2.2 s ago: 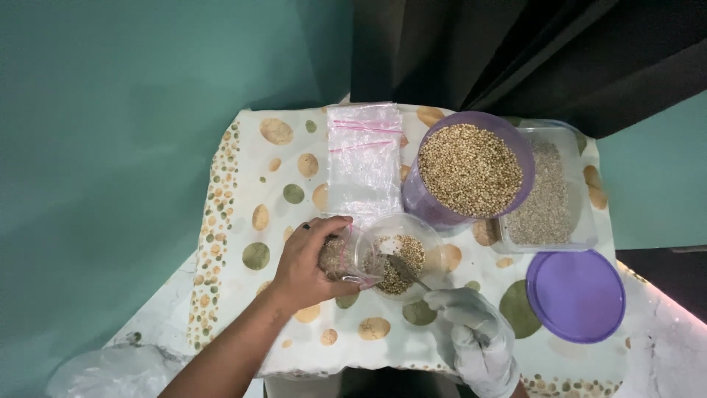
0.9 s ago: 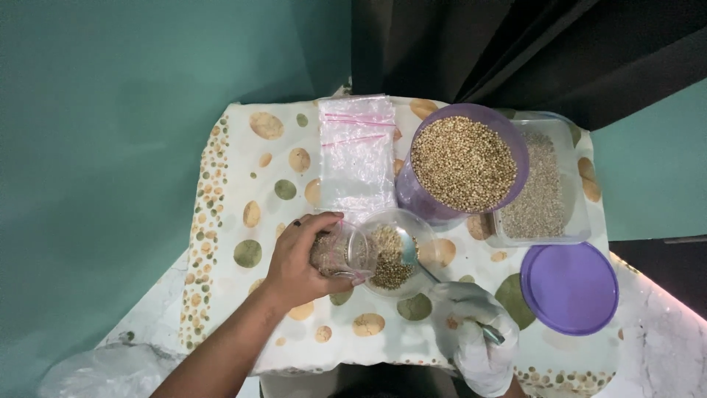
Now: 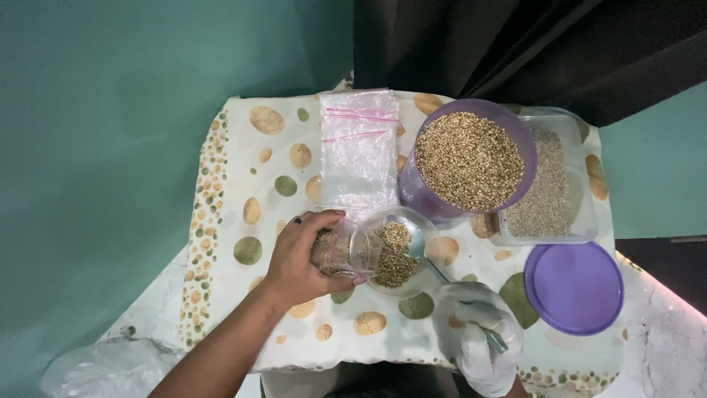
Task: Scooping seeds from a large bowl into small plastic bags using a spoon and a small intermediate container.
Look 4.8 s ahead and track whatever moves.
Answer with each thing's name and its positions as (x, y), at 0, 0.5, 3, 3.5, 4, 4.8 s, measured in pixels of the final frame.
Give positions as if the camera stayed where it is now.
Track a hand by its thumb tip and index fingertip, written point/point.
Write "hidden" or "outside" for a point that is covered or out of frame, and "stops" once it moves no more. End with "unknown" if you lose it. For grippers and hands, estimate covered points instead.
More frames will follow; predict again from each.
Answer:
small clear zip bag with seeds: (342, 250) (342, 249) (342, 265) (343, 273) (340, 257) (339, 253)
left hand: (364, 281)/(341, 217) (364, 283)/(341, 217) (341, 258)/(352, 242) (352, 248)/(344, 236) (350, 287)/(342, 223) (362, 288)/(340, 219)
right hand: (469, 328)/(461, 320) (488, 327)/(478, 318) unknown

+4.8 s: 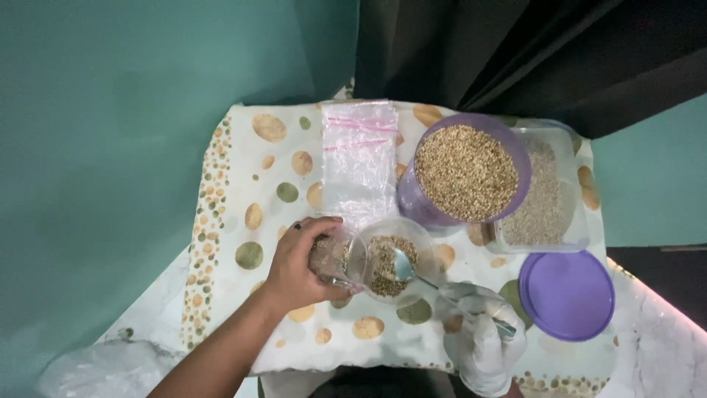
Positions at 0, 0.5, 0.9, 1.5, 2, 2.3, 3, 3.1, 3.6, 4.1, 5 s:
metal spoon: (435, 286) (439, 270) (434, 270) (436, 268) (429, 276) (401, 277) (422, 269) (420, 272) (413, 296) (427, 282) (433, 276)
right hand: (481, 319)/(466, 307) (481, 311)/(469, 303) (471, 316)/(461, 304) (474, 316)/(460, 302) (467, 340)/(454, 319) (437, 345)/(420, 329) (449, 318)/(433, 300) (449, 317)/(434, 305) (450, 335)/(440, 321) (461, 317)/(453, 310) (467, 316)/(454, 308)

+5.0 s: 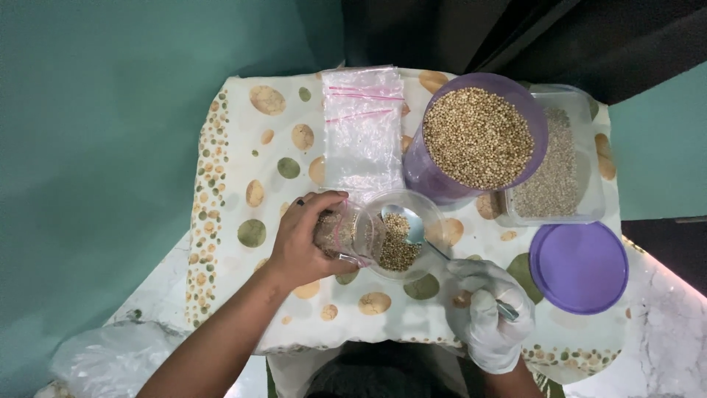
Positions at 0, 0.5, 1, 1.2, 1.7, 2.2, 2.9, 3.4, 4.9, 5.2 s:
metal spoon: (443, 255) (447, 258) (410, 258) (409, 259) (451, 254) (444, 239) (431, 258) (430, 272) (454, 255) (430, 264)
right hand: (478, 296)/(464, 289) (488, 314)/(475, 304) (444, 323)/(435, 304) (440, 327)/(433, 304) (476, 319)/(470, 305) (467, 292)/(460, 279) (466, 292)/(457, 276) (471, 305)/(459, 287) (485, 307)/(478, 300) (459, 332)/(453, 313)

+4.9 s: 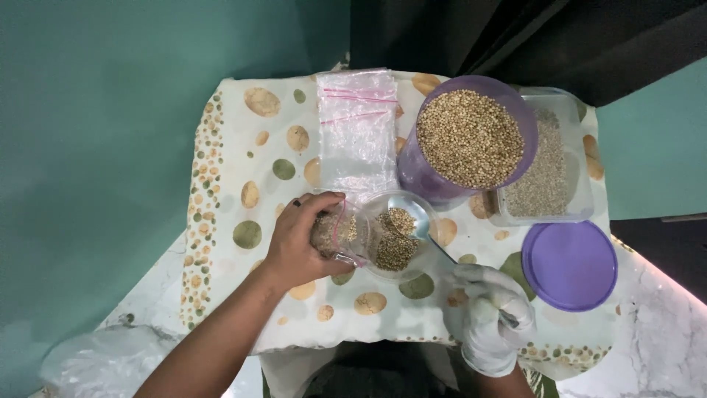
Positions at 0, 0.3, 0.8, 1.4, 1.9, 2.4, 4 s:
metal spoon: (447, 255) (424, 264) (448, 249) (419, 270) (429, 270) (436, 264) (452, 252)
left hand: (357, 268)/(339, 200) (359, 267)/(340, 200) (356, 269)/(342, 202) (359, 265)/(342, 200) (360, 266)/(342, 202) (358, 266)/(340, 202) (352, 262)/(319, 194)
right hand: (479, 306)/(471, 300) (453, 330)/(448, 312) (460, 305)/(458, 293) (445, 303)/(450, 303) (460, 299)/(457, 300) (470, 302)/(464, 303) (491, 288)/(486, 287)

